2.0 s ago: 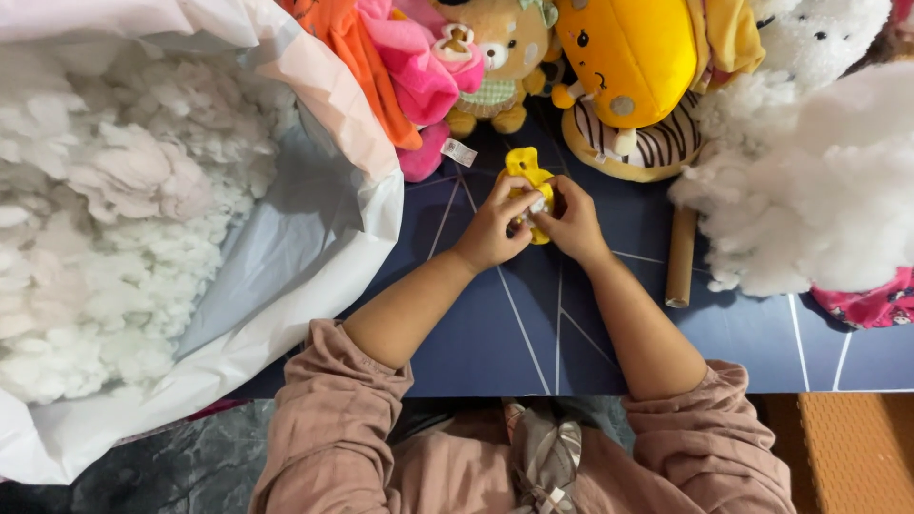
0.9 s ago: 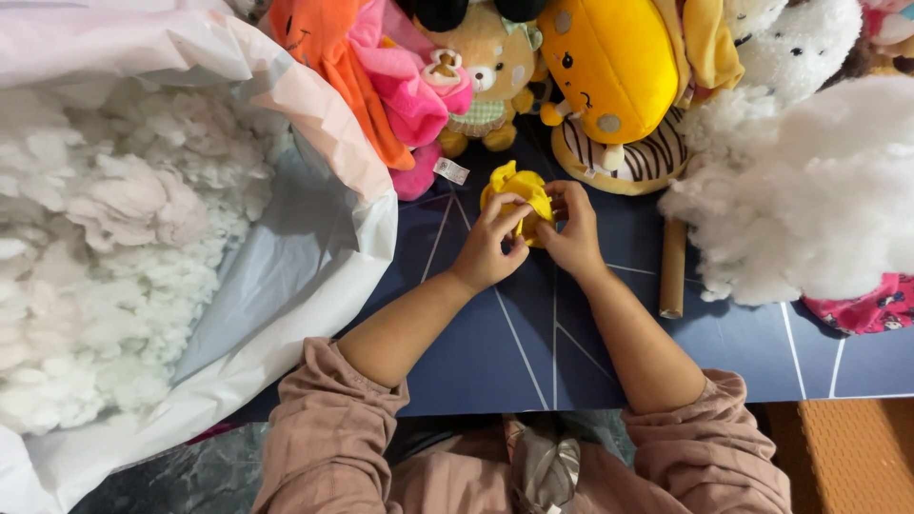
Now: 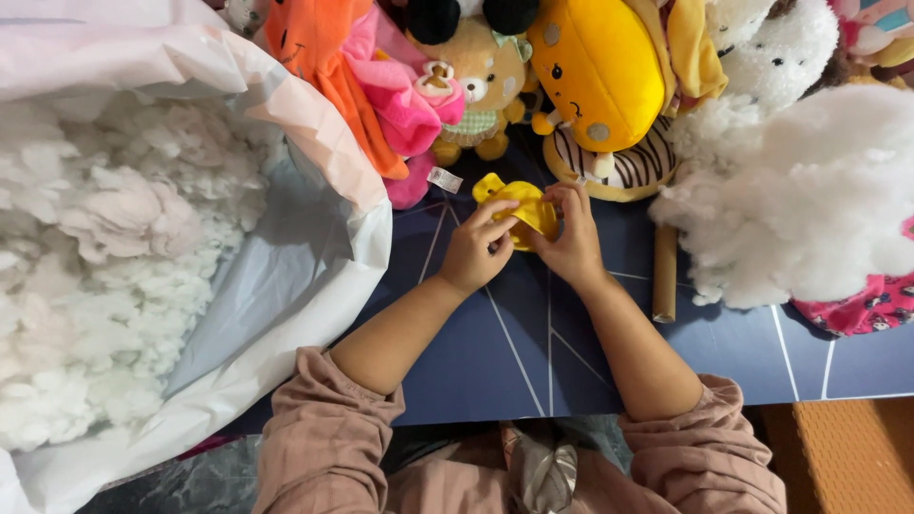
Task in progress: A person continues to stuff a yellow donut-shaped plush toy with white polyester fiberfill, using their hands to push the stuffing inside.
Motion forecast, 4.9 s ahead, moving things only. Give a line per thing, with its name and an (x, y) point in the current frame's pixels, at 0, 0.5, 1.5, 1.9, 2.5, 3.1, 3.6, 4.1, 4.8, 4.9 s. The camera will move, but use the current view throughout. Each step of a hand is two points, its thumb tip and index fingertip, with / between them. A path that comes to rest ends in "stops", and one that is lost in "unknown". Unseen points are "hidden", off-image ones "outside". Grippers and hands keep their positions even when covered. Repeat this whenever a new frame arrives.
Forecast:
yellow donut plush toy: (520, 208) (526, 215) (523, 215) (523, 215) (526, 227) (505, 203) stops
small tuft of white fiberfill: hidden hidden hidden (688, 128) (571, 188) (508, 231) stops
left hand: (507, 231)/(521, 221) (523, 247)/(538, 234) (509, 225)/(514, 211) (512, 226)/(517, 209) (515, 239)/(520, 223) (502, 236)/(503, 221) (498, 234)/(501, 222) (506, 242)/(509, 219) stops
right hand: (530, 227)/(547, 200) (530, 235)/(548, 204) (666, 149)/(694, 126) (699, 146)/(710, 117) (570, 198)/(588, 175) (525, 243)/(512, 223) (504, 266)/(505, 214) (517, 237)/(511, 230) (514, 240)/(523, 222) (517, 236)/(531, 218)

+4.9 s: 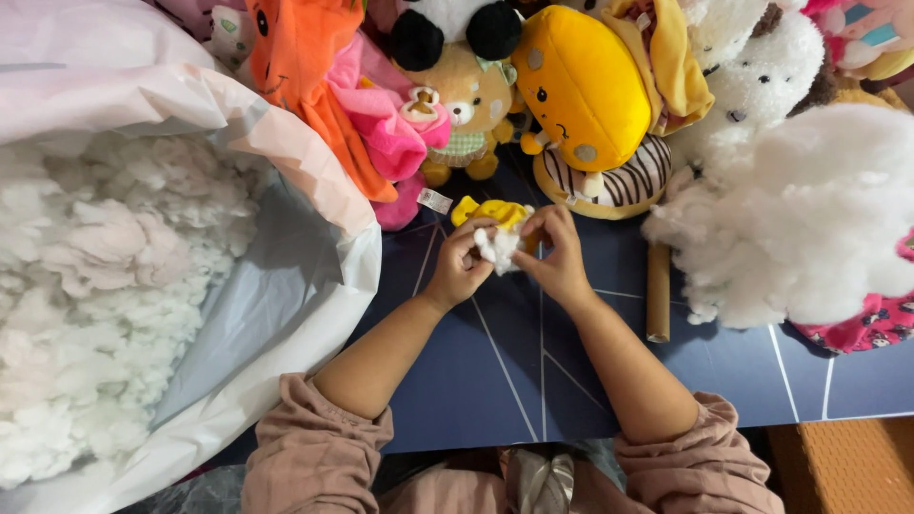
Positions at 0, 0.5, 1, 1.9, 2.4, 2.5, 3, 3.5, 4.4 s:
yellow donut plush toy: (496, 218) (503, 225) (486, 214) (510, 242) (515, 239) (515, 236) (517, 229) (510, 222) (504, 229)
small tuft of white fiberfill: (498, 247) (503, 251) (483, 232) (493, 249) (498, 250) (492, 244) (515, 256) (494, 239) hidden
left hand: (493, 254)/(500, 228) (499, 264)/(509, 239) (476, 237)/(483, 222) (489, 258)/(503, 233) (495, 256)/(504, 238) (486, 247)/(492, 231) (505, 265)/(516, 244) (496, 250)/(500, 228) (505, 260)/(517, 234)
right hand: (510, 250)/(523, 233) (523, 260)/(532, 213) (489, 260)/(500, 229) (506, 259)/(514, 223) (514, 258)/(522, 212) (518, 250)/(519, 207) (516, 257)/(525, 205) (502, 259)/(498, 236) (511, 258)/(517, 197)

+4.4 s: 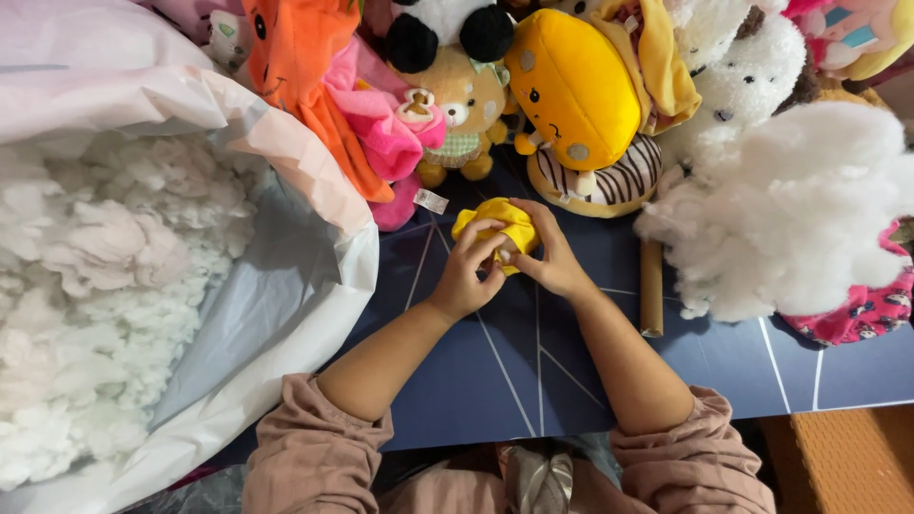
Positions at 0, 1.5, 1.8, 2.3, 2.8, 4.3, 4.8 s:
left hand: (499, 261)/(511, 235) (503, 254)/(483, 226) (499, 244)/(474, 208) (498, 256)/(488, 231) (488, 256)/(490, 224) (492, 232)/(507, 216) (493, 231)/(499, 232)
right hand: (506, 259)/(511, 199) (528, 242)/(529, 200) (536, 243)/(532, 202) (519, 253)/(520, 199) (543, 231)/(536, 215) (517, 233)/(518, 232) (499, 264)/(499, 223)

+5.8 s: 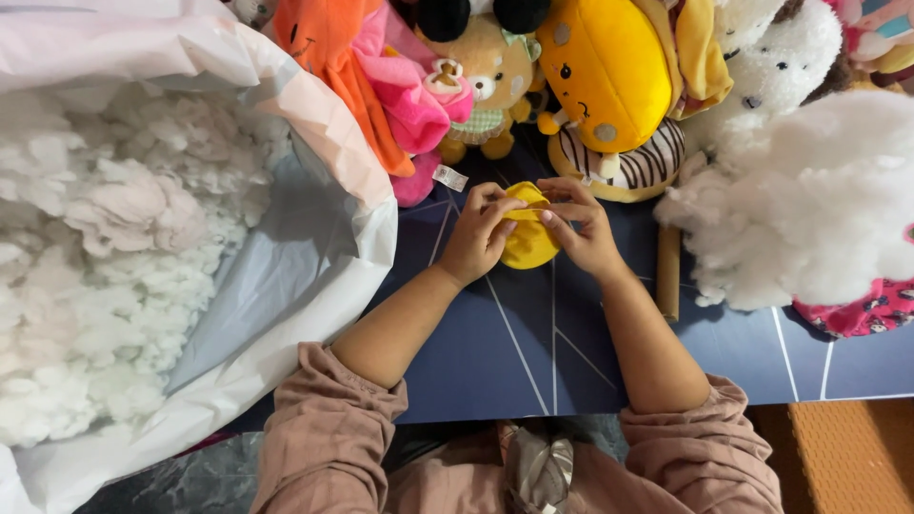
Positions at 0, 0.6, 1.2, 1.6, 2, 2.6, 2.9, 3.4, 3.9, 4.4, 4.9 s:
yellow donut plush toy: (527, 227) (524, 224) (522, 224) (522, 226) (512, 215) (512, 218) (511, 218) (494, 217) stops
large clump of white fiberfill: (800, 204) (800, 204) (847, 206) (861, 203) (809, 200) (756, 168) (725, 185) (684, 200) (622, 222) (632, 229) (681, 203)
left hand: (510, 218)/(525, 203) (489, 205)/(509, 194) (492, 204)/(510, 196) (501, 208)/(504, 201) (492, 203)/(494, 192) (500, 201)/(497, 194) (494, 204)/(501, 194) (473, 205)/(487, 187) (474, 208)/(485, 188) (477, 206)/(485, 186) (469, 202)/(479, 183)
right hand: (538, 210)/(535, 212) (686, 204)/(678, 182) (709, 178)/(732, 148) (760, 180)/(779, 167) (824, 207)/(888, 168) (716, 180)/(738, 147) (612, 208)/(615, 169) (540, 269)/(528, 218) (573, 248)/(613, 185) (555, 239)/(550, 216) (894, 168)/outside

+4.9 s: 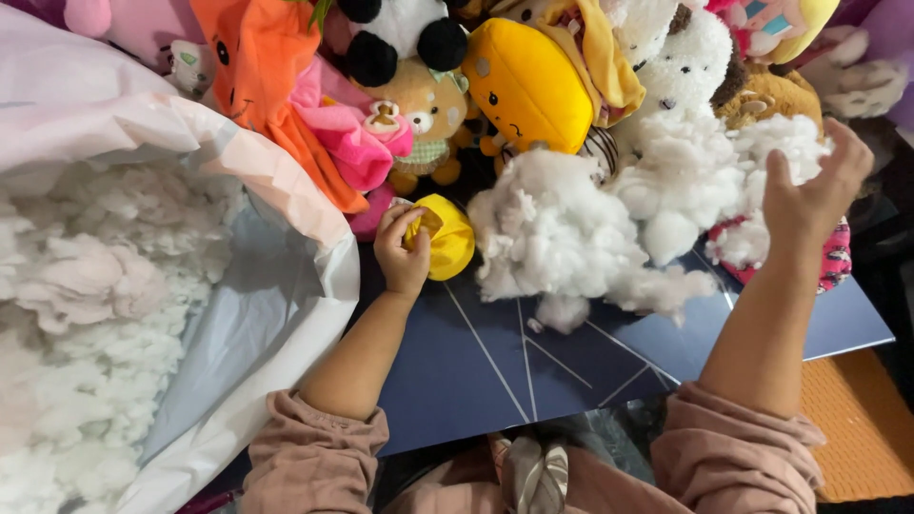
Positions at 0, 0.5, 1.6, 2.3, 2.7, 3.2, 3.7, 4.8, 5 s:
yellow donut plush toy: (443, 237) (440, 231) (451, 230) (449, 217) (458, 224) (456, 204) (455, 202) (456, 202) (462, 207)
handful of white fiberfill: (775, 160) (775, 160) (658, 123) (477, 216) (499, 224) (481, 251) (473, 250) (483, 245) (492, 251)
left hand: (418, 229)/(424, 211) (417, 225)/(420, 206) (431, 231)/(439, 208) (450, 235)/(460, 211) (450, 230)/(452, 203) (473, 238)/(472, 214) (468, 236)/(461, 213) (459, 230)/(468, 207) (464, 241)/(484, 220)
right hand: (779, 149)/(824, 123) (755, 135)/(832, 104) (678, 141)/(682, 103) (455, 266)/(452, 201) (490, 216)/(493, 202) (473, 236)/(467, 226) (467, 265)/(459, 218) (481, 242)/(484, 215) (476, 241)/(493, 214)

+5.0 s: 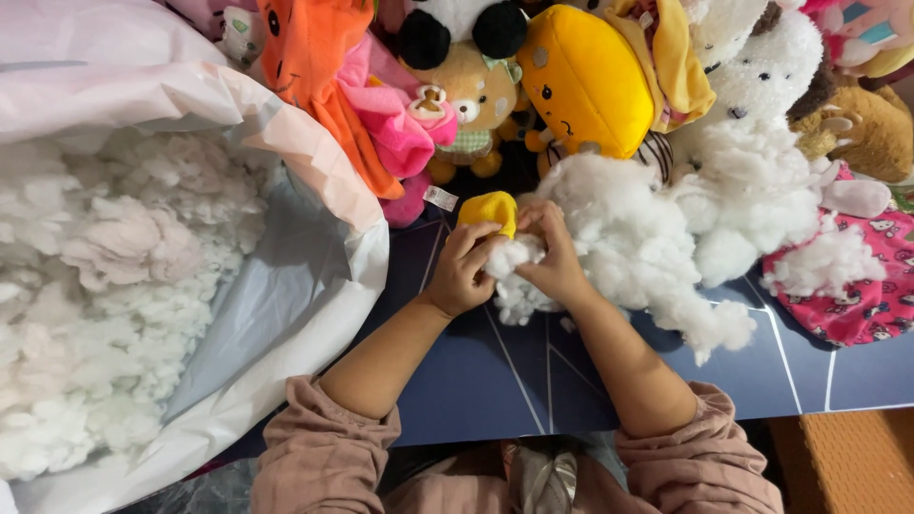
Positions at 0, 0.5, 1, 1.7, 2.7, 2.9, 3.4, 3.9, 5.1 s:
yellow donut plush toy: (488, 218) (503, 229) (486, 209) (498, 227) (484, 202) (490, 208) (501, 221) stops
handful of white fiberfill: (514, 268) (521, 287) (500, 255) (516, 287) (487, 235) (503, 242) (517, 260) (517, 256) (503, 248)
left hand: (487, 254)/(510, 236) (500, 263)/(532, 251) (471, 244)/(482, 211) (484, 273)/(520, 249) (464, 232)/(477, 204) (484, 239)/(499, 218) (501, 260)/(517, 240) (493, 253)/(515, 232) (488, 250)/(498, 239)
right hand: (500, 255)/(520, 229) (505, 252)/(528, 225) (511, 256)/(513, 226) (508, 256)/(513, 229) (497, 248)/(494, 225) (505, 246)/(512, 221) (503, 247)/(532, 200) (508, 245)/(531, 203) (507, 251)/(505, 237)

